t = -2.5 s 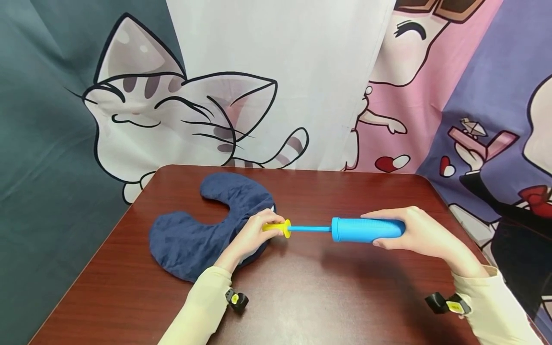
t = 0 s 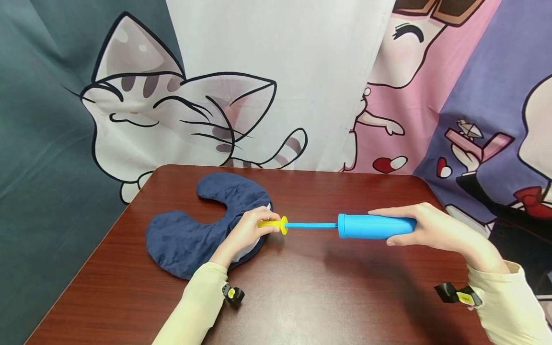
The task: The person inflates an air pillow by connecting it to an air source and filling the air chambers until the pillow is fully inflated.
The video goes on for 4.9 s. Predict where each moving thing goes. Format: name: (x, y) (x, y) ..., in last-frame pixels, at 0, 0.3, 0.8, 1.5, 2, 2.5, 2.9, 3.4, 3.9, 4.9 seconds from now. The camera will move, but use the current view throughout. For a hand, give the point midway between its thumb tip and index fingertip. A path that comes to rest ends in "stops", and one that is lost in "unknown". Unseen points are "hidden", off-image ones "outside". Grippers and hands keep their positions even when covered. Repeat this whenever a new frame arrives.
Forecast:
blue hand pump with yellow nozzle: (361, 226) (360, 227) (333, 224) (306, 223) (306, 225) (329, 224) (349, 224) (362, 224) (340, 224) (303, 225)
right hand: (378, 230) (377, 230) (348, 226) (315, 226) (316, 230) (341, 228) (362, 229) (375, 228) (352, 226) (310, 228)

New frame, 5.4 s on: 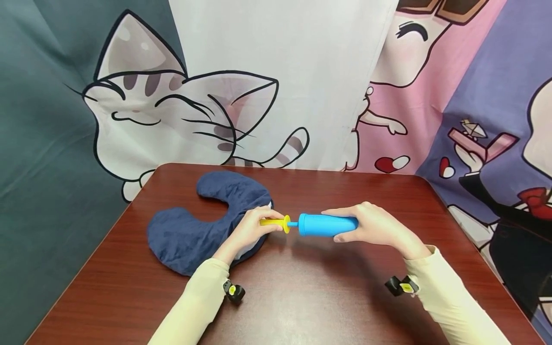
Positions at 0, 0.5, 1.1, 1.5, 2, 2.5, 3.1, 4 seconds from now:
blue hand pump with yellow nozzle: (319, 225) (341, 225) (365, 226) (351, 228) (329, 225) (310, 225) (311, 223) (354, 226)
right hand: (329, 228) (354, 228) (379, 229) (364, 230) (339, 228) (317, 227) (319, 226) (369, 228)

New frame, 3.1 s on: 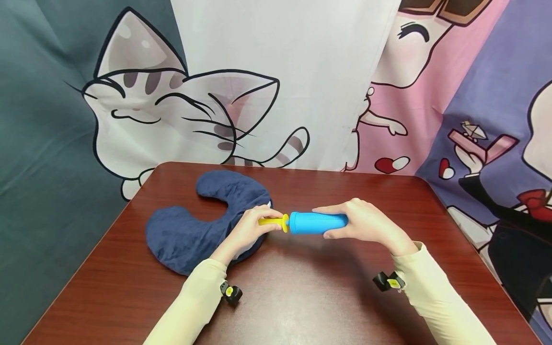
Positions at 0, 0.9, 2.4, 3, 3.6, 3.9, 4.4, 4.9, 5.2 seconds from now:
blue hand pump with yellow nozzle: (311, 223) (354, 226) (318, 225) (305, 226) (325, 226) (339, 227) (357, 228) (355, 230) (345, 227)
right hand: (320, 226) (369, 228) (326, 226) (311, 229) (335, 229) (350, 230) (372, 230) (369, 230) (357, 228)

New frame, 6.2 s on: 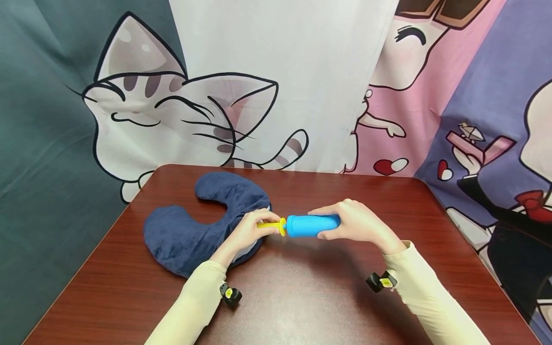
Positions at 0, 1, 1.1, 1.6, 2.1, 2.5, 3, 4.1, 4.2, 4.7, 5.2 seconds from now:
blue hand pump with yellow nozzle: (306, 226) (327, 230) (332, 230) (353, 230) (355, 232) (339, 231) (317, 229) (316, 230) (321, 231) (341, 235) (359, 237)
right hand: (313, 228) (338, 233) (343, 233) (367, 234) (368, 236) (351, 236) (327, 232) (324, 236) (329, 236) (353, 241) (373, 245)

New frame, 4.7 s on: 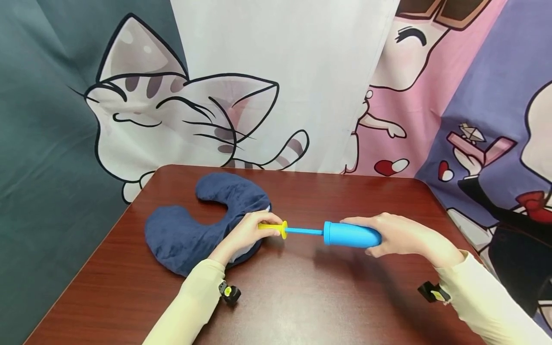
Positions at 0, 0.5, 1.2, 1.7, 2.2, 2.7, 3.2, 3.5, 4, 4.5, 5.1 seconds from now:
blue hand pump with yellow nozzle: (342, 235) (359, 237) (341, 233) (319, 229) (301, 227) (303, 230) (327, 235) (342, 236) (355, 235) (329, 233) (303, 232)
right hand: (354, 241) (373, 245) (354, 240) (333, 235) (313, 232) (315, 236) (342, 239) (358, 240) (370, 239) (345, 236) (314, 237)

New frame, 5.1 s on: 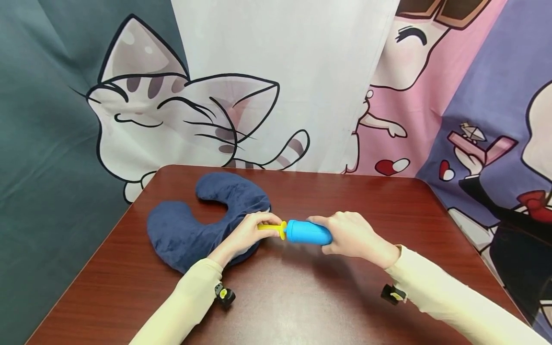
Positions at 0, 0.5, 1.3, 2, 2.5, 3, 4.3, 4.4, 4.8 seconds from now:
blue hand pump with yellow nozzle: (304, 232) (301, 231) (333, 232) (355, 234) (329, 234) (306, 231) (336, 233) (342, 234) (358, 233)
right hand: (315, 237) (312, 234) (348, 235) (370, 239) (343, 238) (318, 236) (350, 238) (355, 238) (370, 239)

